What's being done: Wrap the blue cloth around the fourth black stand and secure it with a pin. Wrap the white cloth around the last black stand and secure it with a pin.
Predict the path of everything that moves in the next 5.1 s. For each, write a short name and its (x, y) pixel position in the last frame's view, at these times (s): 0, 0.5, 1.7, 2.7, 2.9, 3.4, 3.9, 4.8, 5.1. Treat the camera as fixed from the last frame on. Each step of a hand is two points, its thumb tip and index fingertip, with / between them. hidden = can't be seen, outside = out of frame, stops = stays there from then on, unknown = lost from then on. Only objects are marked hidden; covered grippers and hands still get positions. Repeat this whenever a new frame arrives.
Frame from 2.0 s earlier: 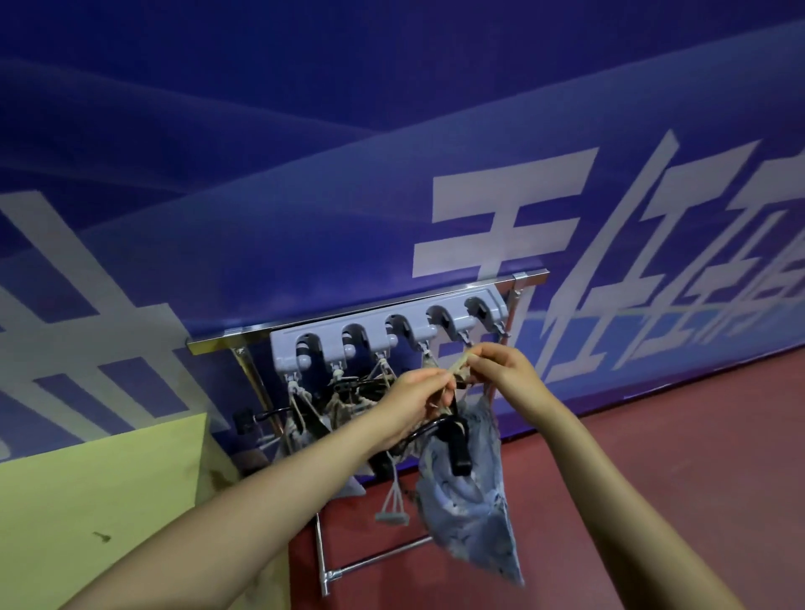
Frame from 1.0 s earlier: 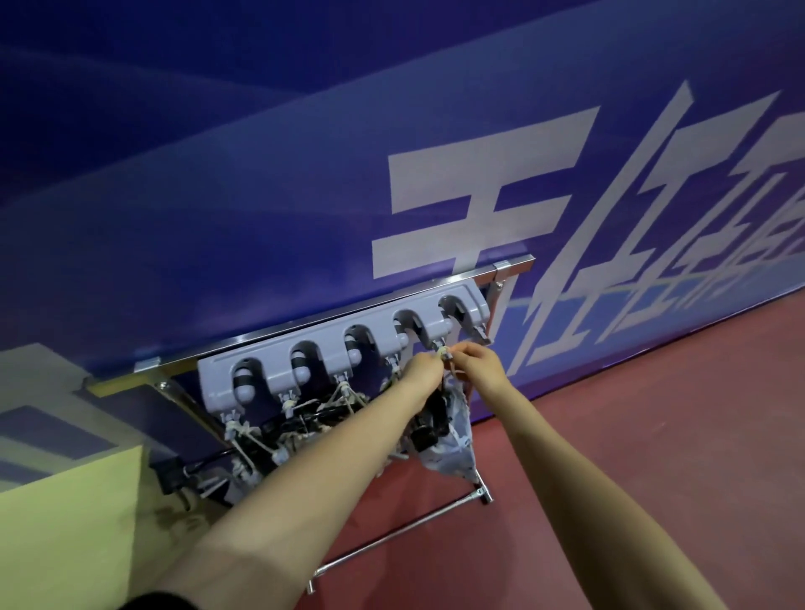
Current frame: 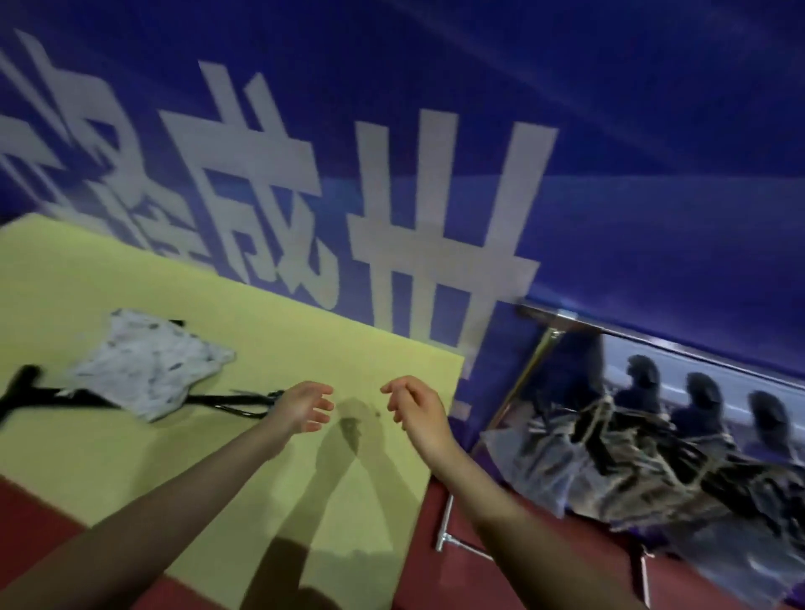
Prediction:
white patterned drawstring bag: (148, 363) (98, 341) (100, 310) (190, 411) (216, 439) (240, 419) (253, 415) (208, 430) (193, 441)
small metal inflation needle: (375, 411) (375, 411) (375, 411) (375, 411) (375, 411) (375, 411) (367, 411) (238, 419) hidden
left hand: (328, 391)/(338, 394) (164, 398)/(158, 388) (143, 268)/(176, 283) (210, 353)/(241, 370) (230, 401)/(248, 416) (260, 367)/(285, 378) (263, 363)/(286, 375) (220, 374)/(245, 386) (185, 384)/(215, 394)
right hand: (406, 392)/(389, 396) (236, 402)/(221, 411) (203, 298)/(200, 316) (289, 401)/(276, 405) (287, 412)/(290, 417) (357, 408)/(377, 402) (367, 412)/(381, 409) (241, 419)/(241, 430) (249, 424)/(258, 434)

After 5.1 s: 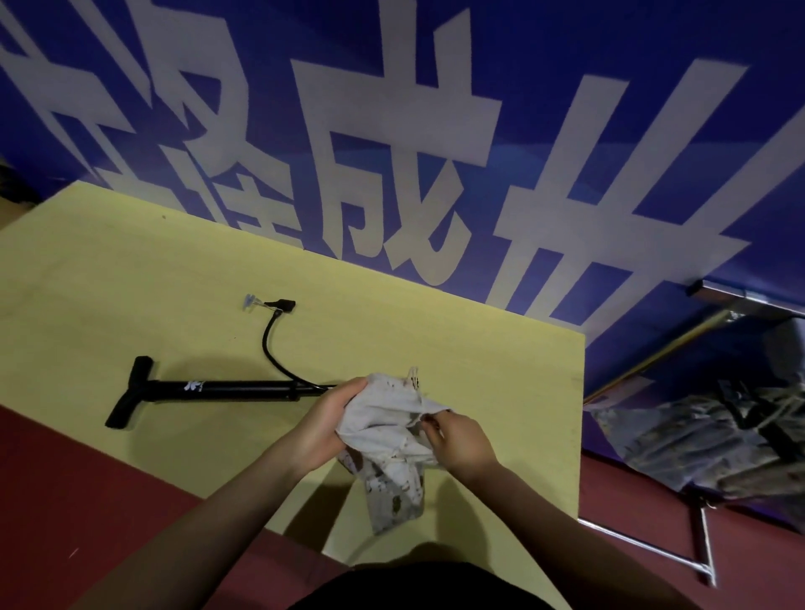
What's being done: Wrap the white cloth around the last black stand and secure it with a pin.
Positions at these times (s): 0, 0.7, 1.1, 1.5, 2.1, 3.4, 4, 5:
white patterned drawstring bag: (387, 440) (389, 461) (413, 438) (414, 447) stops
black hand air pump: (254, 391) (254, 391) (254, 391) (254, 391) (268, 371) (281, 309) (262, 325) (275, 323)
left hand: (370, 381)/(400, 390) (363, 414)/(375, 418) (373, 381)/(381, 383) (264, 396)/(268, 406) (254, 359)/(259, 367) (260, 281)/(269, 286) (280, 310)/(287, 308) (312, 326)/(324, 326)
right hand: (424, 417)/(426, 425) (411, 458)/(421, 430) (449, 392)/(467, 402) (369, 369)/(375, 361) (366, 376)/(354, 366) (470, 326)/(472, 342) (438, 337)/(440, 356) (381, 346)/(354, 371)

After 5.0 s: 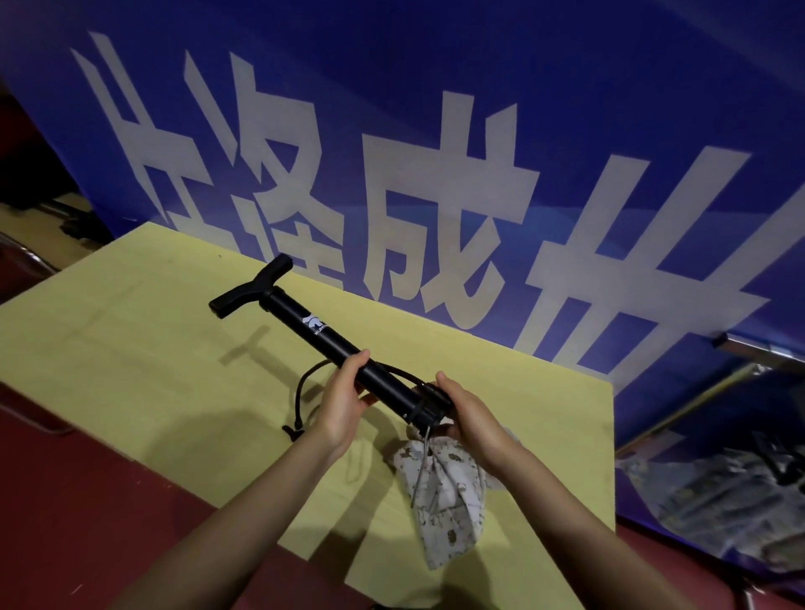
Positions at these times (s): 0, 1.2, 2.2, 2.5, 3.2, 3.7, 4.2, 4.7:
black hand air pump: (337, 348) (347, 352) (417, 404) (410, 417) (391, 440) (398, 437) (429, 426) (479, 392)
left hand: (370, 353)/(378, 355) (351, 316)/(380, 317) (426, 386)/(450, 404) (436, 377)/(452, 415) (438, 408)/(437, 422) (441, 396)/(447, 416) (450, 384)/(455, 415) (372, 402)/(356, 441)
right hand: (431, 374)/(406, 396) (429, 287)/(416, 292) (502, 309)/(502, 327) (502, 326)/(499, 345) (474, 363)/(475, 380) (482, 370)/(480, 386) (469, 357)/(466, 378) (533, 341)/(526, 365)

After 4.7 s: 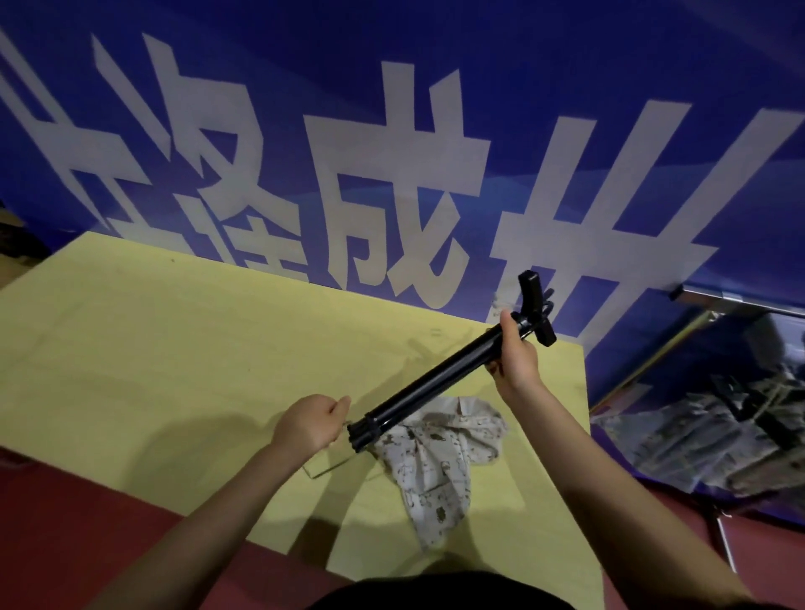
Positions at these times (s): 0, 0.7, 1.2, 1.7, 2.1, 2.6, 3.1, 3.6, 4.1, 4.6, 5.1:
white patterned drawstring bag: (435, 459) (435, 459) (435, 459) (435, 459) (434, 458) (441, 446) (447, 444) (490, 430) (508, 443) (508, 441) (491, 419)
black hand air pump: (450, 371) (458, 380) (467, 370) (531, 358) (574, 347) (547, 364) (555, 363) (508, 354) (485, 348) (466, 342) (457, 347)
left hand: (346, 394)/(332, 436) (368, 378)/(383, 401) (411, 378)/(416, 404) (423, 371)/(433, 377) (408, 396)/(392, 421) (438, 395)/(450, 396) (451, 384)/(460, 375) (484, 316)/(500, 311) (485, 276)/(491, 301) (459, 293)/(458, 307) (447, 297)/(446, 309)
right hand: (500, 314)/(495, 339) (519, 337)/(512, 358) (439, 376)/(435, 383) (491, 373)/(490, 373) (530, 361)/(536, 359) (509, 376)/(510, 372) (510, 378)/(510, 369) (472, 410)/(468, 402) (490, 401)/(484, 386) (494, 389)/(477, 392) (504, 387)/(515, 362)

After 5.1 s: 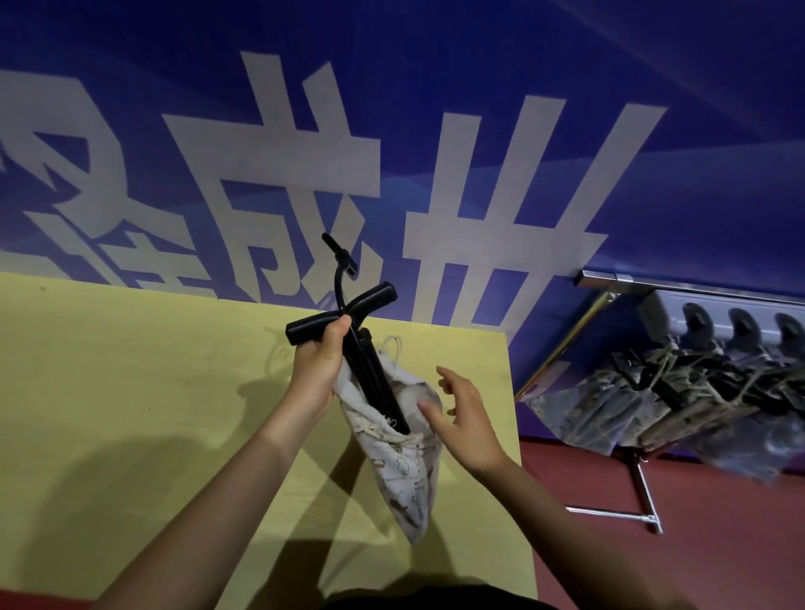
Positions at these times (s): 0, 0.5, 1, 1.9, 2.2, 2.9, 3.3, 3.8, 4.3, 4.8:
white patterned drawstring bag: (396, 447) (388, 429) (388, 424) (385, 416) (378, 421) (366, 411) (365, 402) (371, 387) (414, 412) (648, 441)
black hand air pump: (365, 365) (367, 373) (369, 372) (386, 365) (385, 353) (372, 344) (382, 339) (386, 332) (437, 347) (607, 385)
left hand: (349, 313)/(350, 326) (376, 348)/(377, 343) (377, 353)/(380, 343) (390, 346)/(396, 342) (382, 330)/(381, 320) (343, 382)/(345, 389) (320, 344)/(323, 356) (310, 291)/(321, 298) (386, 283)/(408, 288) (570, 362)/(589, 330)
right hand: (420, 398)/(432, 368) (428, 367)/(402, 364) (429, 345)/(400, 348) (428, 309)/(419, 292) (407, 327)/(409, 297) (394, 314)/(393, 285) (409, 319)/(409, 290) (410, 324)/(398, 294) (463, 345)/(447, 317) (649, 340)/(644, 342)

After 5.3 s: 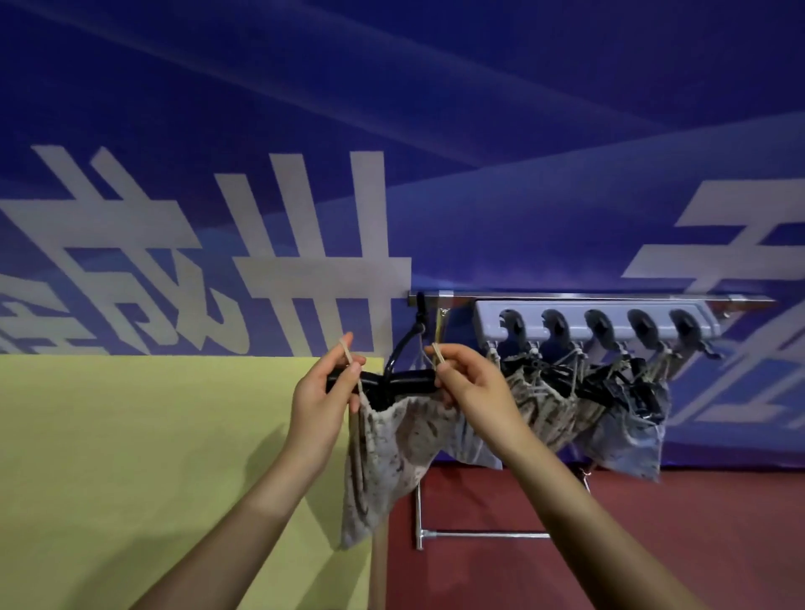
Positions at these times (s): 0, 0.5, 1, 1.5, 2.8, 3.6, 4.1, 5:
white patterned drawstring bag: (392, 453) (389, 466) (393, 507) (495, 472) (792, 427) (788, 414) (752, 426) (718, 415)
black hand air pump: (384, 387) (393, 398) (382, 440) (501, 395) (782, 371) (799, 379) (755, 393) (726, 386)
left hand: (355, 360)/(349, 330) (359, 379)/(355, 348) (372, 396)/(396, 385) (495, 361)/(522, 358) (753, 346)/(739, 345) (772, 350)/(789, 354) (731, 368)/(736, 377) (707, 359)/(698, 370)
right hand: (439, 365)/(426, 350) (414, 379)/(404, 358) (412, 407)/(398, 410) (518, 374)/(518, 389) (782, 327)/(798, 340) (795, 346)/(798, 359) (749, 363)/(749, 375) (720, 358)/(722, 361)

